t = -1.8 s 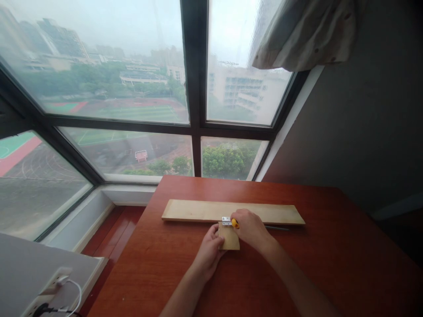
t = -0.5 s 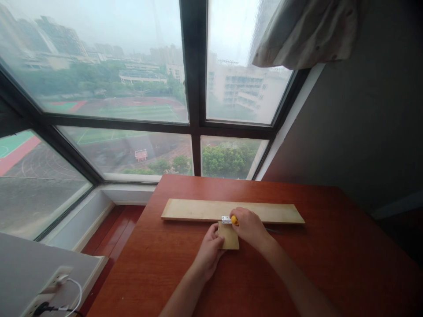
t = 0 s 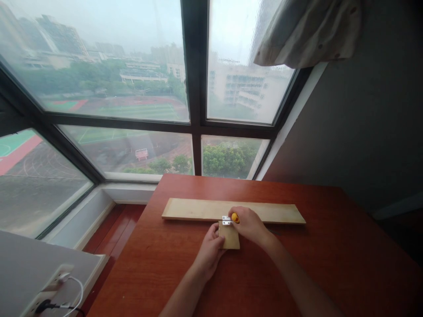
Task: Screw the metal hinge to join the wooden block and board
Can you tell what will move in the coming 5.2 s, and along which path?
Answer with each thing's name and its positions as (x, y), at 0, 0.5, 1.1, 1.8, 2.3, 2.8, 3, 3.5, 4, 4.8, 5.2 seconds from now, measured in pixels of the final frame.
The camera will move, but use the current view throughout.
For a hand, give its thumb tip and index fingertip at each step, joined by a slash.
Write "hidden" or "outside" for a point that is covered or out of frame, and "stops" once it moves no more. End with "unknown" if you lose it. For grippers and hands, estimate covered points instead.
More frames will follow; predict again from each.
yellow and black screwdriver: (235, 217) (241, 214) (255, 228) (254, 230) (257, 229) (280, 221) (294, 225) (279, 222) (281, 225) (242, 197) (241, 197)
small square wooden block: (229, 236) (229, 236) (229, 238) (226, 244) (227, 242) (229, 243) (229, 244) (225, 242) stops
left hand: (229, 239)/(226, 225) (229, 239)/(225, 225) (229, 239)/(226, 225) (225, 242)/(220, 228) (222, 245)/(220, 227) (219, 245)/(221, 229) (219, 244)/(220, 228) (215, 244)/(218, 228) (218, 219)/(222, 206) (219, 221)/(219, 204) (219, 221)/(219, 203)
right hand: (236, 222)/(230, 219) (238, 217)/(238, 218) (252, 231)/(253, 232) (253, 236)/(252, 234) (253, 233)/(254, 232) (268, 220)/(264, 214) (278, 216)/(273, 208) (267, 220)/(263, 215) (264, 213)/(262, 211) (243, 178)/(243, 182) (240, 176)/(239, 180)

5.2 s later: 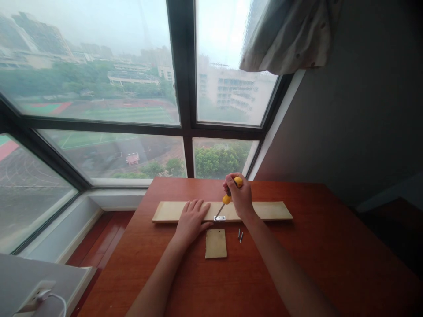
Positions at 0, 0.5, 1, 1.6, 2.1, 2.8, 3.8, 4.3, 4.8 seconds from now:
yellow and black screwdriver: (229, 196) (230, 196) (223, 198) (218, 196) (221, 194) (222, 196) stops
right hand: (228, 176)/(228, 180) (230, 176)/(231, 179) (217, 186)/(218, 186) (209, 194)/(215, 178) (221, 193)/(220, 181) (218, 194)/(215, 183) (219, 190)/(221, 186) (217, 191)/(218, 185) (221, 190)/(222, 184)

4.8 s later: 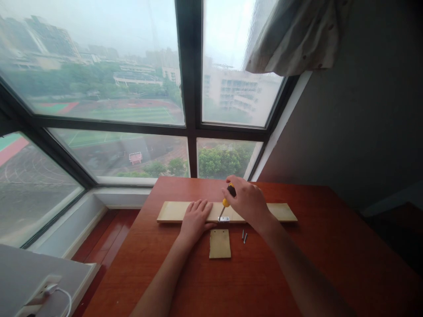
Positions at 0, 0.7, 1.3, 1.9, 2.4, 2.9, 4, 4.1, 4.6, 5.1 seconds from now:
yellow and black screwdriver: (228, 198) (228, 197) (229, 197) (230, 197) (241, 197) (241, 197) (238, 197) (238, 197) (238, 197) (243, 195)
right hand: (226, 190)/(227, 184) (235, 196)/(227, 184) (227, 190)/(229, 182) (236, 192)/(230, 179) (247, 193)/(241, 179) (245, 192)/(241, 179) (238, 189)/(240, 180) (237, 189)/(239, 180) (237, 190)/(238, 179) (243, 186)/(246, 179)

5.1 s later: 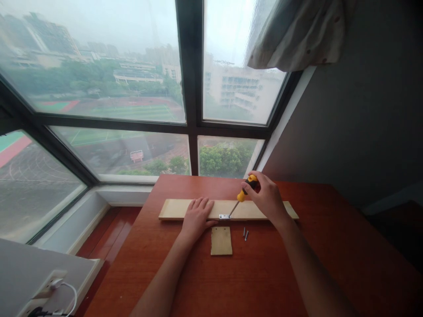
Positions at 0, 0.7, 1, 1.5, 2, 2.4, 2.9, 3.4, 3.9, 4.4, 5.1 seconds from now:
yellow and black screwdriver: (244, 193) (245, 194) (236, 195) stops
right hand: (245, 183)/(248, 177) (246, 185)/(249, 177) (233, 188)/(238, 181) (235, 187)/(234, 177) (236, 187)/(232, 176) (235, 185)/(233, 180) (235, 184)/(235, 181) (234, 185)/(236, 184) (234, 185)/(236, 182) (233, 187)/(233, 183) (235, 191)/(232, 181)

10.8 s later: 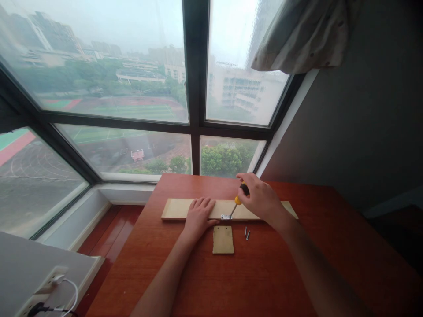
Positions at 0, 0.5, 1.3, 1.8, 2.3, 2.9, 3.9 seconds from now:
yellow and black screwdriver: (241, 195) (240, 196) (233, 196) (234, 198) (236, 199) (238, 199) (231, 198)
right hand: (242, 189)/(237, 178) (241, 189)/(239, 185) (235, 190)/(232, 183) (234, 191)/(233, 186) (234, 189)/(240, 191) (236, 190)/(242, 190) (230, 190)/(228, 185)

